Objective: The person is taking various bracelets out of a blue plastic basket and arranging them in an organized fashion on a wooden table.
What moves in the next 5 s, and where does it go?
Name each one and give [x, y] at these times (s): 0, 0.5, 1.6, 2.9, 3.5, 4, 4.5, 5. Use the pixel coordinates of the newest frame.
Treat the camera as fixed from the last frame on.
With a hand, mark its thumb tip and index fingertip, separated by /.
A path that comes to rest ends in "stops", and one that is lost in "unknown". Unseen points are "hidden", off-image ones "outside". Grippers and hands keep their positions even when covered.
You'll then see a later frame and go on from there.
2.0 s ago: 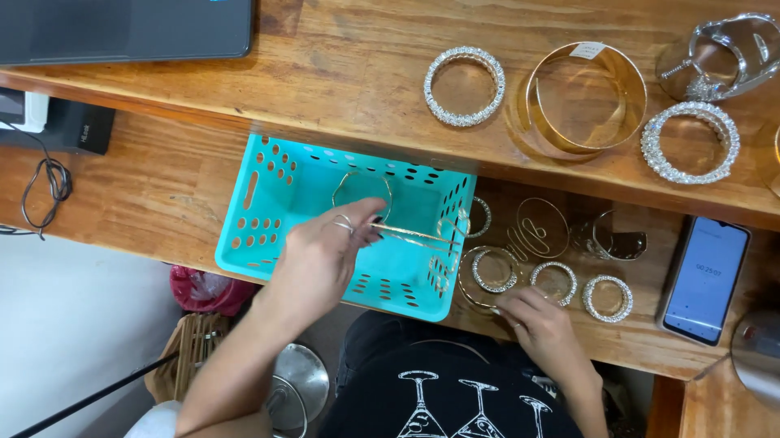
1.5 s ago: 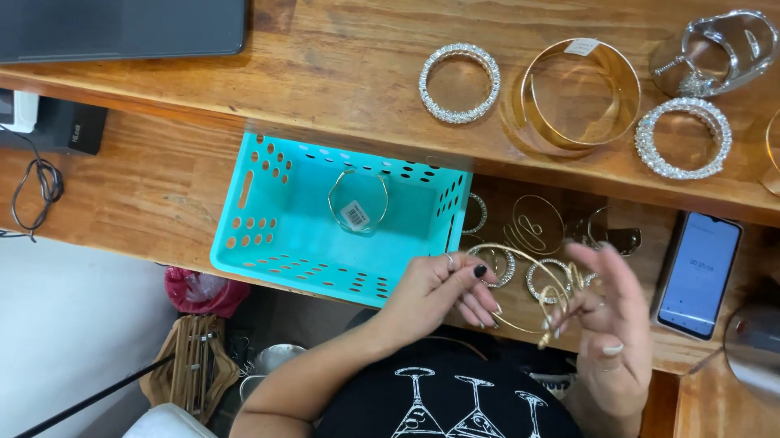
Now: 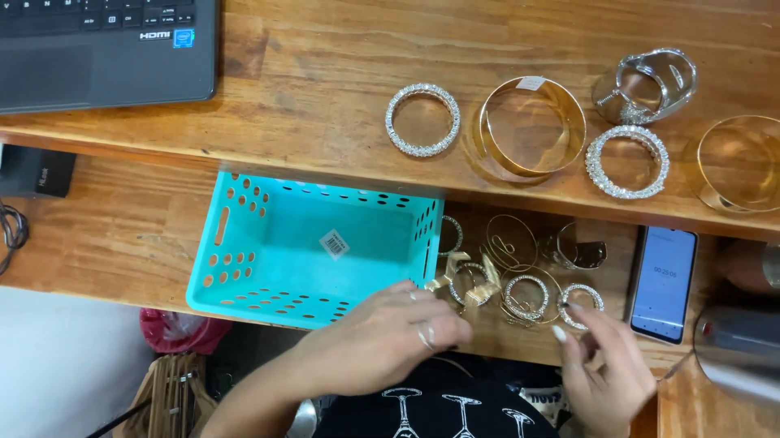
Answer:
slim gold bangle: [468, 288] [468, 288] [468, 288] [459, 302] [483, 272] [414, 297] [390, 264] [388, 281]
open gold cuff with square tips: [469, 277] [571, 344] hidden [587, 290] stops
plain silver cuff: [578, 247] [578, 247] [574, 243] [398, 216] [386, 227] stops
left hand: [446, 336]/[462, 341] [525, 376]/[532, 348] [465, 327]/[467, 297] [365, 239]/[384, 240] [438, 329]/[448, 301] [410, 343]/[414, 332] [374, 289]/[380, 299] [393, 312]/[389, 295]
right hand: [559, 335]/[573, 311] [529, 381]/[532, 365] [563, 270]/[577, 255] [462, 335]/[455, 313] [506, 309]/[503, 299] [452, 343]/[446, 332] [540, 282]/[548, 272] [529, 261]/[530, 254]

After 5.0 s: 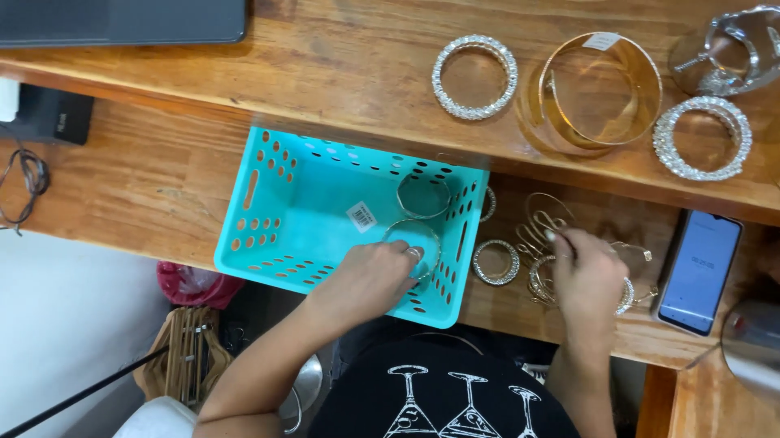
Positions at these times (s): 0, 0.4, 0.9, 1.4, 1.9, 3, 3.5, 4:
gold swirl wire armlet: [546, 223] [501, 289] [349, 201] [355, 203] stops
rhinestone bangle: [474, 77] [474, 77] [474, 77] [474, 77] [474, 77] [351, 248] stops
wide gold bangle with tag: [598, 91] [598, 91] [598, 91] [598, 91] [598, 91] [601, 94] [469, 279] [313, 180]
left hand: [414, 283]/[411, 265] [489, 357]/[507, 332] [317, 224]/[334, 236] [371, 259]/[392, 236] [443, 188]/[458, 162] [372, 291]/[379, 245] [446, 353]/[462, 325] [291, 196]/[299, 206]
right hand: [559, 240]/[560, 232] [516, 343]/[515, 345] [511, 313]/[515, 285] [489, 281]/[499, 275] [545, 276]/[549, 271] [583, 156]/[617, 117] [500, 342]/[496, 323] [675, 192]/[726, 155]

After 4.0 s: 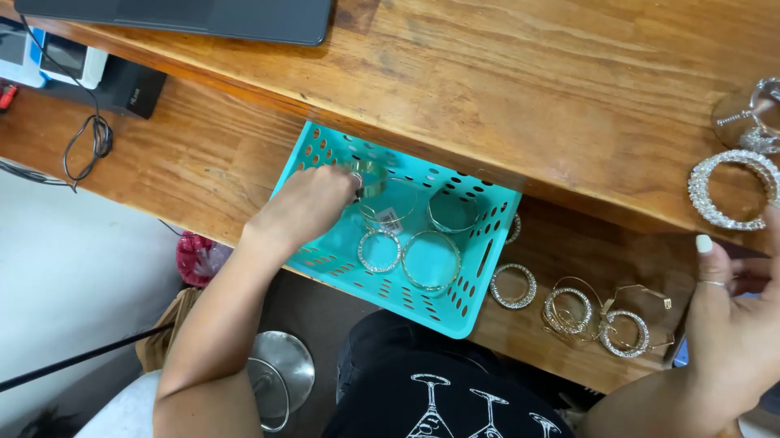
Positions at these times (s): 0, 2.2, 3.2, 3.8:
wide gold cuff: hidden [733, 275] [398, 260] [386, 262]
ornate silver cuff: [750, 118] [750, 118] [750, 118] [493, 289]
left hand: [336, 192]/[342, 202] [426, 273]/[429, 249] [389, 298]/[377, 300] [365, 282]/[362, 281]
right hand: [712, 241]/[769, 212] [712, 344]/[700, 338] [749, 158]/[751, 147] [514, 324]/[512, 317]

